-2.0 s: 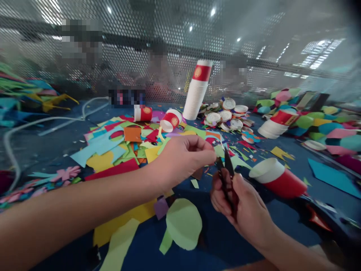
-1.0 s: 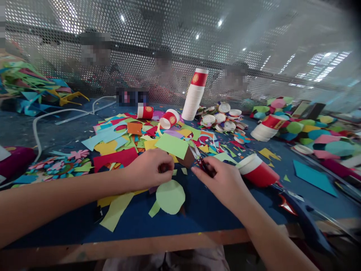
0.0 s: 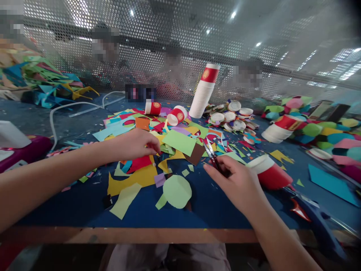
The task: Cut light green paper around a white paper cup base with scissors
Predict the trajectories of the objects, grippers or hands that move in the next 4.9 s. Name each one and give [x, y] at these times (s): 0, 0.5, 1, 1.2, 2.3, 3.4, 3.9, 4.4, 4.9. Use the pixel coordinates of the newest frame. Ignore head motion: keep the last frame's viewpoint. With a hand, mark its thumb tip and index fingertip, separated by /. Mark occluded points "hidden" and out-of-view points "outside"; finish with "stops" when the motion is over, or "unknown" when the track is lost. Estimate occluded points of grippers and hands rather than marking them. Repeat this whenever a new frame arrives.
small dark red-handled snips: [214, 160] [213, 159] [211, 160] [212, 160] [209, 163] [208, 164] [207, 165] [205, 165] [204, 166]
small light green paper piece: hidden hidden hidden hidden hidden [192, 148] [195, 148] [192, 149] [192, 155]
left hand: [156, 152]/[157, 154] [165, 168]/[168, 167] [164, 169]/[165, 169] [164, 170]/[165, 168] [172, 167]/[171, 168] [190, 144]/[189, 143] [194, 148]/[193, 147] [190, 150]/[196, 146] [188, 155]/[197, 152]
right hand: [206, 164]/[216, 174] [205, 165]/[215, 175] [204, 166]/[212, 175] [204, 167]/[212, 175] [202, 168]/[211, 177] [206, 161]/[207, 182] [208, 160]/[210, 183] stops

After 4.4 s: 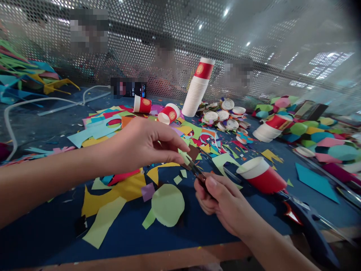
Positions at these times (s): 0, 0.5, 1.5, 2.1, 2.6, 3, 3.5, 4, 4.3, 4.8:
small light green paper piece: [184, 157] [184, 164] [186, 167] stops
left hand: [182, 158]/[188, 153] [180, 164]/[189, 160] [178, 166]/[188, 161] [179, 168]/[187, 161] [180, 169]/[187, 163] stops
right hand: [202, 172]/[203, 198] [201, 171]/[204, 198] [196, 173]/[204, 199] [197, 175]/[202, 200] [195, 174]/[203, 200] [195, 174]/[205, 200] [196, 175]/[204, 201] [194, 175]/[203, 201] [194, 175]/[205, 201] [198, 174]/[199, 200]

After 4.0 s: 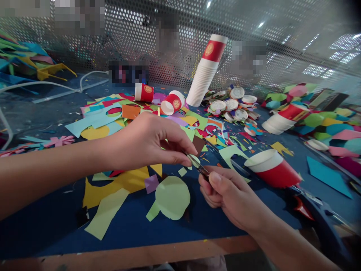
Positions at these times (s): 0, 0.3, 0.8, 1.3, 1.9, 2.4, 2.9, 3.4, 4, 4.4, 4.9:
small dark red-handled snips: [202, 171] [202, 171] [205, 171] [233, 160] [234, 158] [237, 156] [237, 157] [233, 158] [228, 159] [222, 159] [218, 161]
small light green paper piece: [194, 160] [194, 160] [194, 159] [188, 163] hidden hidden hidden hidden [170, 106] [179, 118] [187, 134]
left hand: [191, 160]/[195, 158] [190, 161]/[196, 159] [189, 161]/[195, 157] [186, 164]/[190, 159] [159, 155]/[167, 166] [168, 137]/[167, 139] [165, 147]/[163, 149] [162, 128]/[158, 131] [173, 107]/[156, 92] [183, 119]/[188, 110] [188, 139]/[191, 136]
right hand: [203, 168]/[211, 195] [202, 168]/[212, 195] [208, 167]/[206, 194] [242, 146]/[224, 179] [245, 142]/[223, 174] [249, 141]/[224, 172] [247, 142]/[225, 172] [240, 146]/[222, 173] [229, 153]/[218, 176] [223, 156]/[215, 177] [220, 158]/[211, 181]

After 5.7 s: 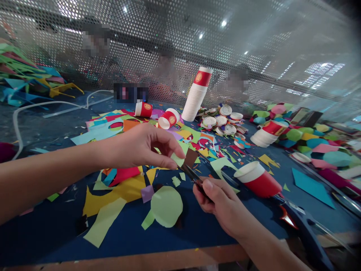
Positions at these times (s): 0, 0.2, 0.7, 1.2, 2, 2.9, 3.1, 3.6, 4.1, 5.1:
small light green paper piece: [178, 161] [178, 166] [177, 170] [177, 170] [178, 171] [178, 169] [178, 169] [178, 169] [178, 167] [179, 166]
left hand: [177, 167]/[180, 161] [177, 173]/[182, 167] [175, 175]/[181, 171] [175, 176]/[181, 171] [175, 175]/[182, 170] [177, 174]/[182, 169] [176, 176]/[181, 170] [178, 176]/[182, 170] [180, 173]/[181, 167] [180, 173]/[182, 167]
right hand: [199, 176]/[202, 203] [195, 177]/[202, 204] [190, 177]/[203, 204] stops

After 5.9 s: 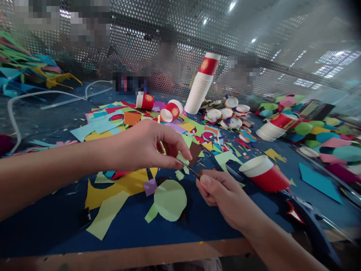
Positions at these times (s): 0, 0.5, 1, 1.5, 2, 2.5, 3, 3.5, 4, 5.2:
small dark red-handled snips: [195, 174] [194, 174] [196, 174] [210, 175] [215, 178] [219, 180] [223, 181] stops
small light green paper piece: [183, 160] [183, 160] [183, 160] [176, 130] hidden hidden hidden hidden hidden hidden
left hand: [181, 165]/[188, 162] [181, 166]/[189, 162] [182, 165]/[188, 160] [176, 135]/[174, 130] [159, 146]/[155, 147] [172, 153]/[167, 157] [159, 148]/[165, 152] [164, 152]/[167, 157] [165, 155]/[171, 153] [165, 204]/[176, 167]
right hand: [196, 171]/[209, 196] [196, 171]/[209, 195] [198, 171]/[209, 195] [217, 180]/[208, 198] [217, 161]/[223, 167] [189, 152]/[189, 147] [169, 157]/[168, 158] [180, 158]/[180, 165] [194, 147]/[197, 156] [177, 177]/[179, 178]

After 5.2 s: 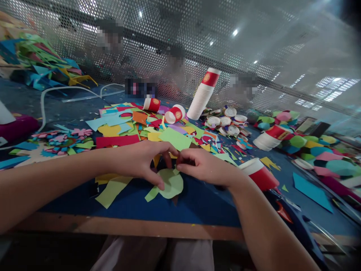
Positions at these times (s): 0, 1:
left hand: [164, 188]/[176, 159] [165, 187]/[166, 179]
right hand: [176, 168]/[178, 169] [237, 171]/[235, 159]

